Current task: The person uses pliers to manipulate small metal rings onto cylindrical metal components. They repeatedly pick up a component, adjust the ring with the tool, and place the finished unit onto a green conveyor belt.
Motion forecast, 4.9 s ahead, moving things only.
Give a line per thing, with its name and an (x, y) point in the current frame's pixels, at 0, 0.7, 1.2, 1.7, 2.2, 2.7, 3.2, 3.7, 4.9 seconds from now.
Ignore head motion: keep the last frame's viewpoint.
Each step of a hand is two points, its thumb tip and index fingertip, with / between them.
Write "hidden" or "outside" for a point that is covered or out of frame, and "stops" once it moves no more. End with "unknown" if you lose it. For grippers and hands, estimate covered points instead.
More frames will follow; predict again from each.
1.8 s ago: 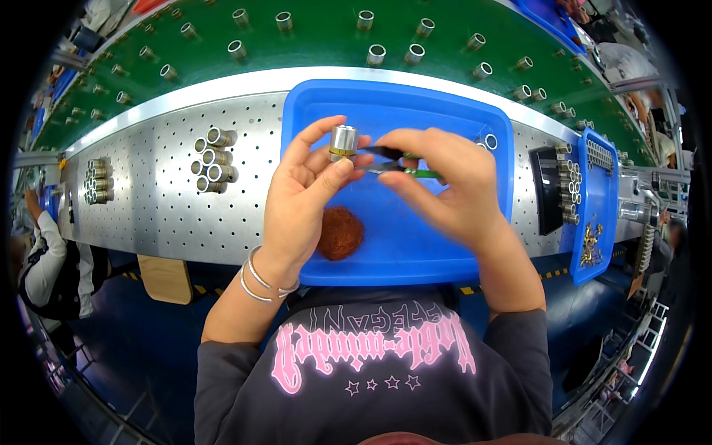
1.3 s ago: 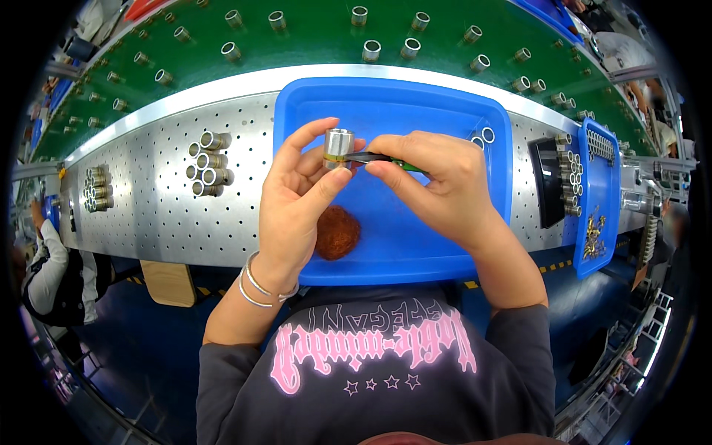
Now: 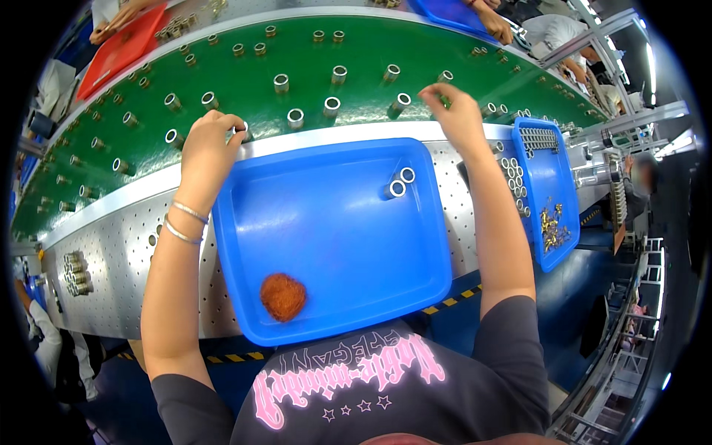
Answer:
green-handled snips: (442, 99) (382, 139) (299, 226) (326, 236) (330, 220) (332, 220) (340, 202) (349, 166) (309, 219)
silver metal cylinder with yellow ring: (240, 132) (239, 147) stops
silver metal cylinder with yellow ring: (445, 78) (335, 152) (278, 245) (265, 228) (295, 248) (281, 235) (285, 233) (297, 246) (261, 223)
left hand: (240, 132)/(237, 127) (291, 204)/(297, 182) (289, 249)/(279, 210) (262, 242)/(262, 204) (292, 261)/(277, 208) (278, 248)/(279, 210) (277, 247)/(282, 209) (296, 263)/(288, 218) (263, 239)/(255, 201)
right hand: (428, 96)/(426, 94) (356, 145)/(352, 141) (281, 236)/(275, 217) (299, 249)/(303, 250) (309, 235)/(311, 221) (307, 238)/(309, 236) (311, 223)/(313, 224) (324, 171)/(324, 181) (300, 225)/(297, 206)

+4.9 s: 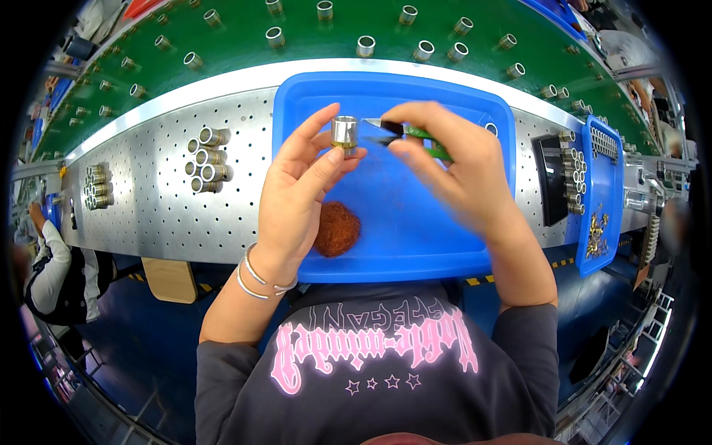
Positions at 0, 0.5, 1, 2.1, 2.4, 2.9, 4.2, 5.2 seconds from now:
green-handled snips: (409, 137) (391, 154) (393, 158) (412, 157) (416, 169) (432, 146) (450, 142) (520, 44)
silver metal cylinder with yellow ring: (344, 133) (349, 140) (353, 137) (358, 143) (358, 152) (356, 154) (342, 121) (288, 29)
silver metal cylinder with yellow ring: (507, 41) (507, 41) (507, 41) (507, 41) (507, 41) (507, 41) (507, 41) (499, 29)
left hand: (344, 150)/(338, 111) (349, 157)/(339, 116) (350, 154)/(342, 115) (360, 167)/(356, 120) (357, 170)/(361, 129) (351, 169)/(360, 130) (347, 136)/(343, 115) (347, 98)/(356, 85)
right hand: (400, 141)/(398, 120) (384, 160)/(388, 148) (375, 168)/(381, 151) (395, 161)/(390, 139) (399, 170)/(393, 148) (401, 152)/(403, 126) (418, 141)/(421, 135) (507, 40)/(508, 40)

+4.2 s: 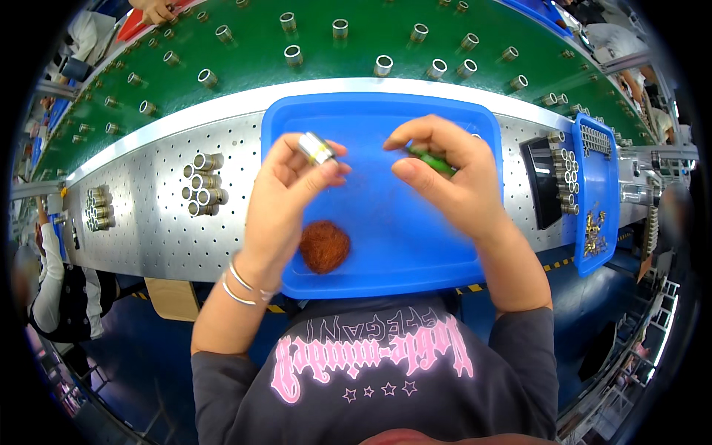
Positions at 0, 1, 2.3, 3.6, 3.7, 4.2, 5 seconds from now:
green-handled snips: (428, 159) (503, 49) (407, 190) (413, 109) (421, 109) (494, 123) (368, 158)
silver metal cylinder with yellow ring: (317, 149) (265, 52) stops
silver metal cylinder with yellow ring: (510, 55) (478, 37) (319, 140) (339, 162) (341, 166) (316, 153) (296, 140)
left hand: (329, 159)/(325, 137) (329, 120)/(337, 107) (326, 167)/(324, 129) (343, 192)/(341, 139) (343, 194)/(341, 139) (328, 181)/(330, 141) (310, 165)/(308, 131)
right hand: (396, 160)/(399, 153) (489, 46)/(490, 46) (373, 195)/(373, 181) (380, 112)/(375, 118) (389, 106)/(382, 111) (454, 118)/(442, 118) (354, 165)/(351, 140)

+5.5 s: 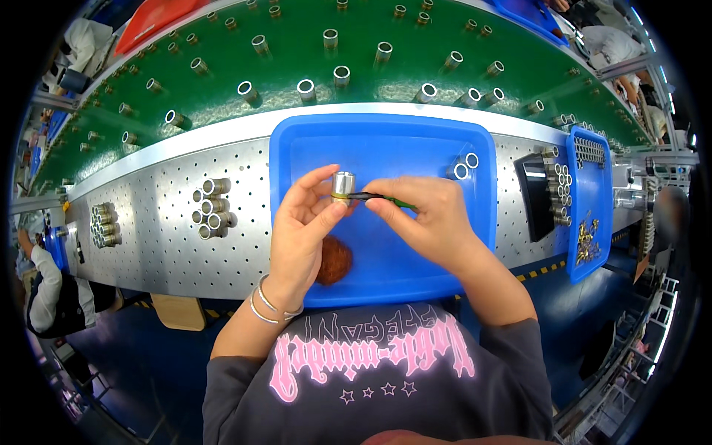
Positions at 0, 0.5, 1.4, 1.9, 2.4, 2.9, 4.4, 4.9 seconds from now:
green-handled snips: (385, 199) (392, 197) (399, 195) (401, 196) (406, 208) (387, 202) (511, 91) (517, 72)
silver metal cylinder with yellow ring: (343, 187) (344, 188) (350, 190) (350, 190) (353, 197) (342, 187) (244, 95) (257, 95)
left hand: (344, 204)/(335, 168) (344, 205)/(339, 170) (345, 197)/(347, 168) (353, 207)/(349, 169) (351, 209)/(356, 174) (347, 201)/(340, 165) (250, 94)/(243, 95) (344, 167)/(358, 129)
right hand: (374, 204)/(375, 193) (373, 204)/(376, 191) (379, 200)/(380, 185) (385, 197)/(379, 182) (392, 205)/(385, 190) (378, 209)/(378, 187) (498, 84)/(495, 85) (500, 71)/(501, 70)

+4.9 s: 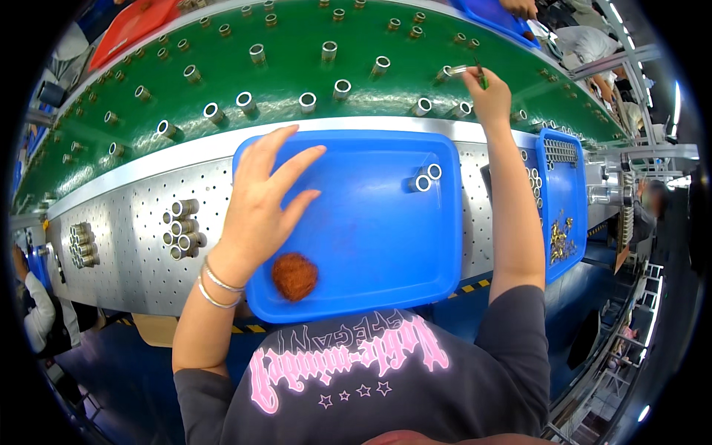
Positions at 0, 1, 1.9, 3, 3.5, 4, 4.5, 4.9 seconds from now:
green-handled snips: (482, 77) (359, 207) (368, 209) (413, 203) (427, 179) (412, 202) (331, 220) (330, 222)
silver metal cylinder with yellow ring: (457, 71) (299, 211) (304, 222) (289, 213) (284, 213) (301, 220) (285, 208) (291, 213)
left hand: (302, 186)/(314, 148) (295, 224)/(299, 187) (302, 242)/(301, 197) (282, 225)/(285, 189) (276, 227)/(282, 189) (300, 237)/(296, 198) (281, 222)/(279, 185) (291, 229)/(285, 190)
right hand: (464, 77)/(465, 75) (334, 229)/(337, 234) (338, 219)/(344, 216) (376, 207)/(370, 208) (393, 175)/(385, 181) (361, 206)/(352, 199) (320, 228)/(323, 208) (323, 229)/(326, 216)

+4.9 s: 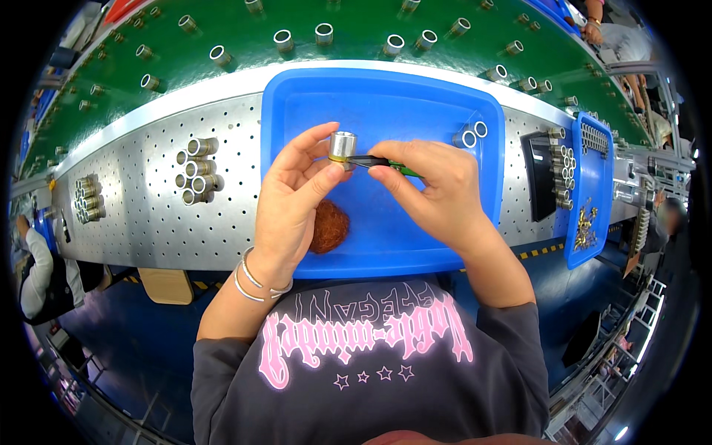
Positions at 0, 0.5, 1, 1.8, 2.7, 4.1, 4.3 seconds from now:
green-handled snips: (386, 164) (388, 166) (390, 167) (409, 172) (429, 146) (437, 155) (456, 156)
silver metal cylinder with yellow ring: (342, 149) (345, 152) (352, 149) (361, 152) (356, 150) (357, 179) (239, 71)
left hand: (341, 167)/(334, 126) (344, 171)/(336, 130) (350, 161)/(347, 125) (361, 171)/(359, 127) (358, 166)/(357, 127) (365, 196)/(361, 155) (256, 81)/(251, 75)
right hand: (377, 171)/(381, 157) (377, 171)/(382, 161) (373, 173)/(377, 158) (394, 170)/(394, 154) (400, 160)/(408, 134) (397, 162)/(406, 142) (425, 153)/(428, 144)

